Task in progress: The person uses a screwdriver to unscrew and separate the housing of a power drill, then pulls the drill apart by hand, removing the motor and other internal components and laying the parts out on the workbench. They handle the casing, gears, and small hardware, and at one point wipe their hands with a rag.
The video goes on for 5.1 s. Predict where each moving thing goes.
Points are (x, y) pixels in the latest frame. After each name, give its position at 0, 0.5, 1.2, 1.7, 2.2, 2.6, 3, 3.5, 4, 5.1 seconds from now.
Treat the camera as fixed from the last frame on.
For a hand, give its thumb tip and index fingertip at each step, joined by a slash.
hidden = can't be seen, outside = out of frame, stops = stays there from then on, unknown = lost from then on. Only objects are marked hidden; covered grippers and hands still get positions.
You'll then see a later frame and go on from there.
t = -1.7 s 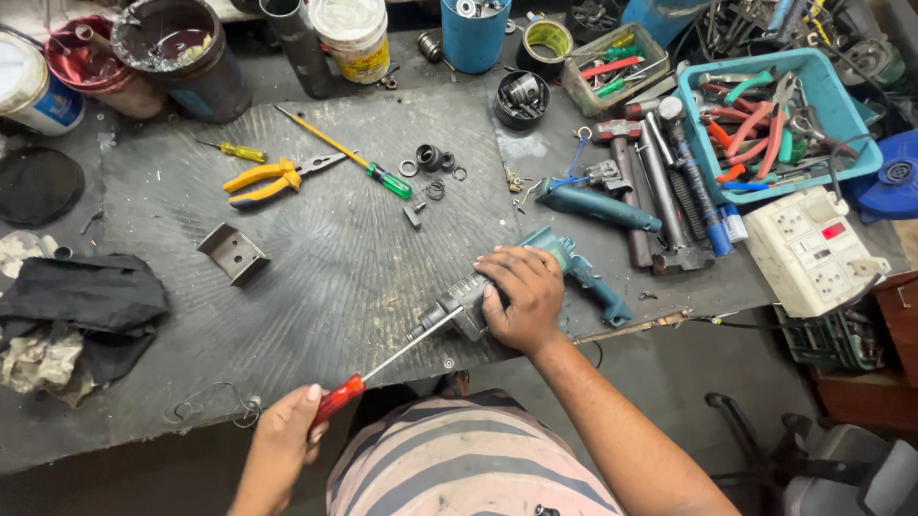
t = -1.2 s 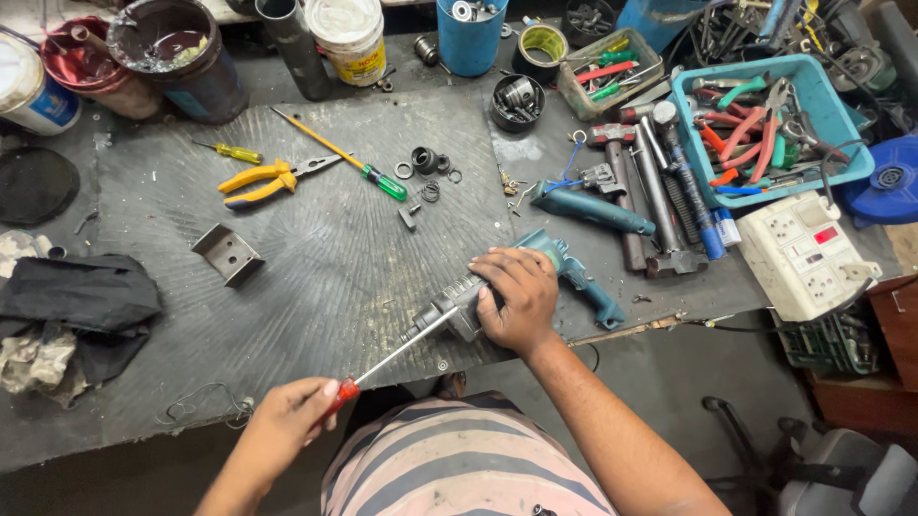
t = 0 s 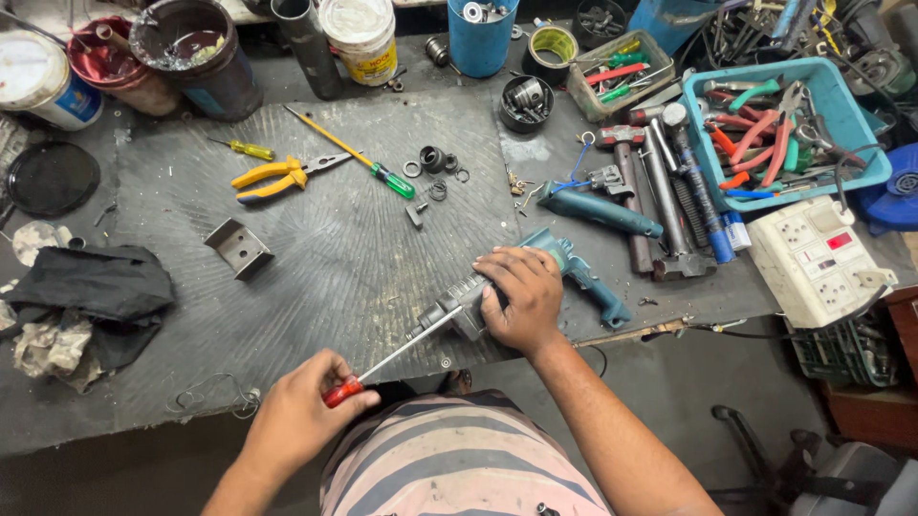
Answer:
long red-handled screwdriver: (373, 368) (380, 372) (376, 374) (370, 375) (374, 372) (337, 422) (358, 396) (353, 377) (374, 349) (367, 338)
teal and grey power drill: (515, 282) (514, 281) (514, 281) (514, 281) (514, 281) (517, 282) (506, 274) (502, 260) (501, 258) (496, 252)
left hand: (372, 395)/(340, 381) (332, 362)/(342, 382) (288, 415)/(287, 391) (268, 419)/(309, 397) (349, 435)/(321, 384) (303, 460)/(297, 435) (320, 436)/(313, 407) (319, 418)/(309, 394) (348, 382)/(338, 355) (353, 364)/(344, 337)
right hand: (486, 287)/(480, 268) (377, 381)/(372, 369) (380, 385)/(390, 375) (383, 380)/(379, 372) (379, 384)/(383, 369) (467, 355)/(481, 296) (459, 349)/(448, 268) (457, 337)/(444, 261) (453, 331)/(445, 247) (426, 283)/(442, 270)

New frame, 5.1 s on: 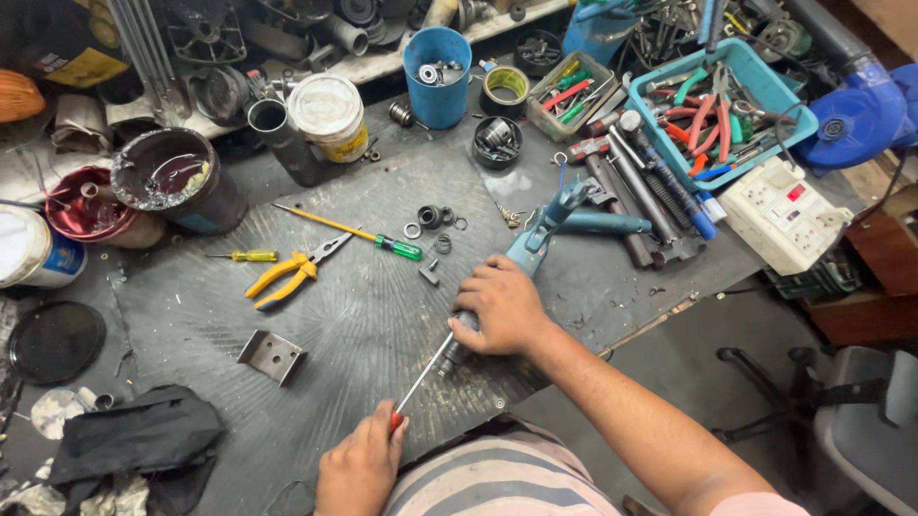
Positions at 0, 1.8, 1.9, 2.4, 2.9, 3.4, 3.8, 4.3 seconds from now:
long red-handled screwdriver: (409, 394) hidden (393, 409) (407, 407) (416, 412) (417, 412) (415, 410) (408, 408)
right hand: (454, 327)/(463, 310) (436, 333)/(451, 316) (441, 331)/(454, 315) (449, 326)/(461, 311) (454, 326)/(464, 311) (454, 325)/(463, 311) stops

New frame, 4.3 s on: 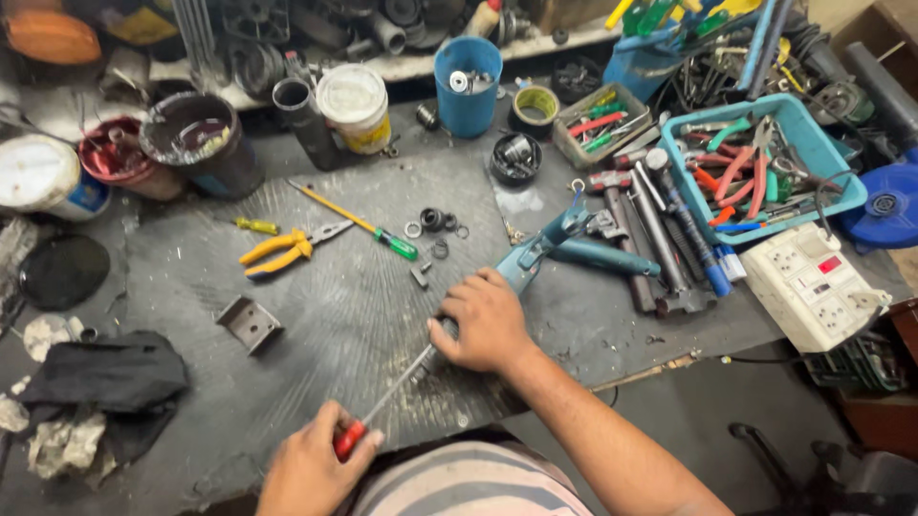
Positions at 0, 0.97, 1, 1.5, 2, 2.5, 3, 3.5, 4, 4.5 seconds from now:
left hand: (372, 437)/(349, 433) (368, 421)/(366, 433) (369, 428)/(360, 430) (364, 426)/(364, 419) (358, 456)/(356, 428) (354, 468)/(349, 439) (344, 460)/(342, 450) (357, 449)/(341, 424) (360, 442)/(341, 424) (364, 432)/(378, 451)
right hand: (431, 326)/(447, 319) (430, 328)/(447, 319) (430, 328)/(447, 319) (434, 326)/(447, 319) (443, 325)/(450, 319) (445, 322)/(452, 318) (442, 319)/(452, 315) (471, 299)/(463, 291) (480, 295)/(471, 282) (483, 297)/(474, 285)

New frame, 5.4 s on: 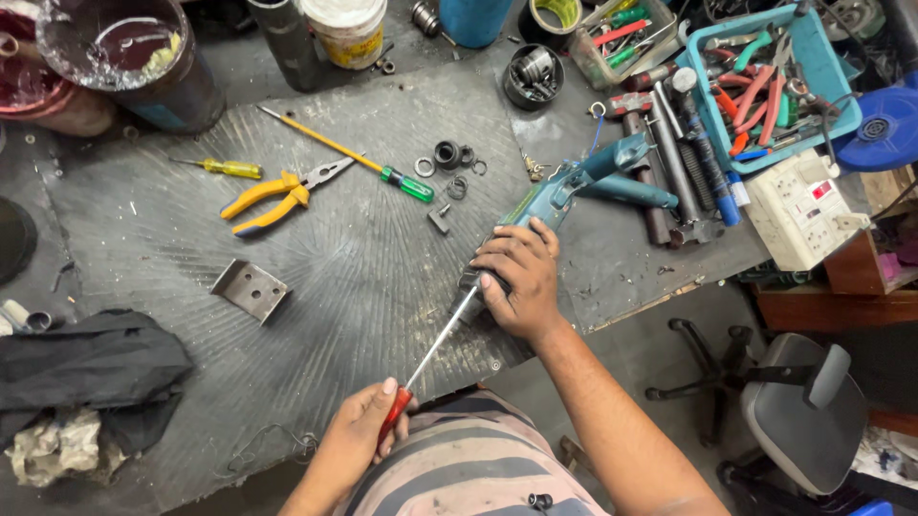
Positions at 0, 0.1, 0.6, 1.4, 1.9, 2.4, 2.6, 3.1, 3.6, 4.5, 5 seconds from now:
long red-handled screwdriver: (420, 368) (416, 369) (401, 360) (394, 365) (383, 353) (383, 354) (383, 351) (357, 383) (398, 369) (389, 359) (387, 365)
left hand: (392, 386)/(410, 408) (399, 401)/(399, 397) (386, 396)/(374, 370) (386, 394)/(370, 375) (375, 384)/(356, 362) (376, 380)/(360, 381) (375, 373)/(360, 375) (345, 409)/(327, 402) (390, 404)/(368, 380) (379, 381)/(363, 358) (392, 382)/(372, 393)
right hand: (483, 278)/(477, 266) (487, 277)/(477, 263) (500, 256)/(486, 240) (487, 255)/(473, 240) (486, 251)/(470, 235) (484, 252)/(469, 236) (484, 251)/(469, 236) (474, 259)/(462, 239) (473, 254)/(465, 235) (465, 256)/(473, 243) (476, 262)/(480, 247)

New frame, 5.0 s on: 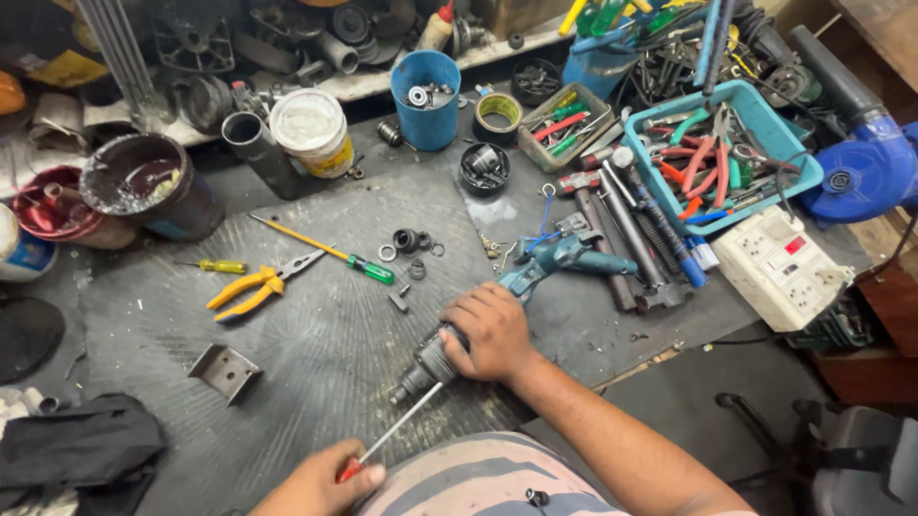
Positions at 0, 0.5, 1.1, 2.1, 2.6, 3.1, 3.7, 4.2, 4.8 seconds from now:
long red-handled screwdriver: (374, 447) (378, 443) (387, 443) (381, 440) (377, 456) (375, 444) (377, 439) (313, 465) (355, 404)
teal and grey power drill: (495, 305) (493, 302) (495, 302) (487, 299) (487, 299) (487, 299) (482, 301) (510, 336) (497, 339)
left hand: (378, 466)/(358, 479) (374, 473)/(358, 486) (383, 476)/(353, 465) (372, 465)/(346, 458) (369, 467)/(354, 462) (384, 442)/(375, 439) (394, 425)/(387, 414) (341, 457)/(332, 445) (387, 400)/(381, 393)
right hand: (444, 335)/(448, 320) (441, 327)/(449, 314) (446, 325)/(452, 313) (446, 415)/(448, 392) (414, 408)/(403, 405) (420, 397)/(410, 391) (473, 387)/(461, 332) (493, 386)/(460, 318) (455, 404)/(450, 319)

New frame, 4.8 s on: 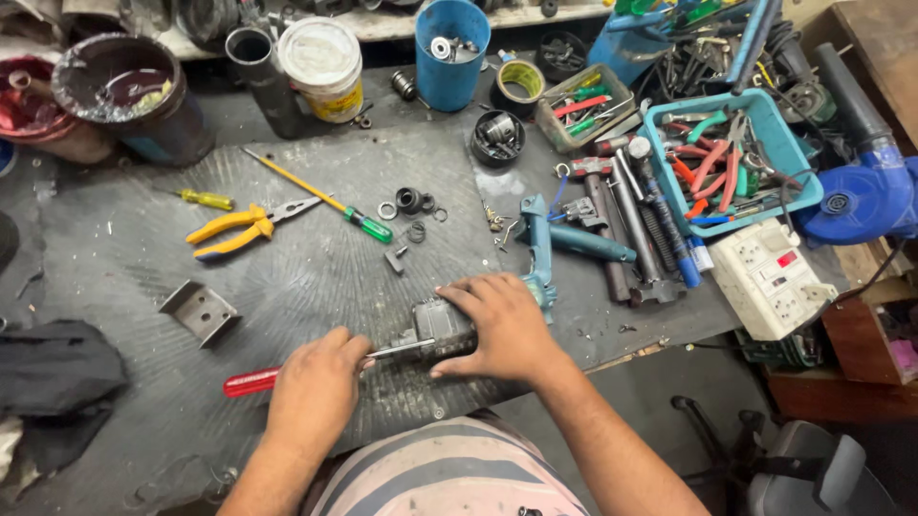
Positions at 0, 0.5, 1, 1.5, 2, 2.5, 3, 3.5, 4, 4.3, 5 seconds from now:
long red-handled screwdriver: (333, 364) (328, 375) (340, 370) (348, 367) (356, 365) (348, 368) (345, 385) (343, 397) stops
teal and grey power drill: (488, 315) (486, 314) (492, 318) (494, 316) (493, 315) (493, 316) (489, 326) (492, 323) (492, 322) (491, 335) (493, 332)
left hand: (367, 364)/(361, 357) (369, 376)/(351, 342) (303, 397)/(307, 363) (318, 385)/(316, 375) (341, 368)/(312, 377) (327, 386)/(306, 380) (325, 413)/(301, 401) (316, 421)/(300, 404) (319, 419)/(302, 395) (319, 416)/(305, 402) (327, 418)/(296, 428)
right hand: (437, 376)/(441, 290) (423, 356)/(445, 298) (456, 294)/(464, 297) (457, 292)/(466, 294) (457, 290)/(467, 292) (457, 294)/(467, 296) (438, 384)/(454, 303) (439, 377)/(451, 303) (452, 374)/(452, 301) (466, 384)/(454, 314) (458, 379)/(455, 310)

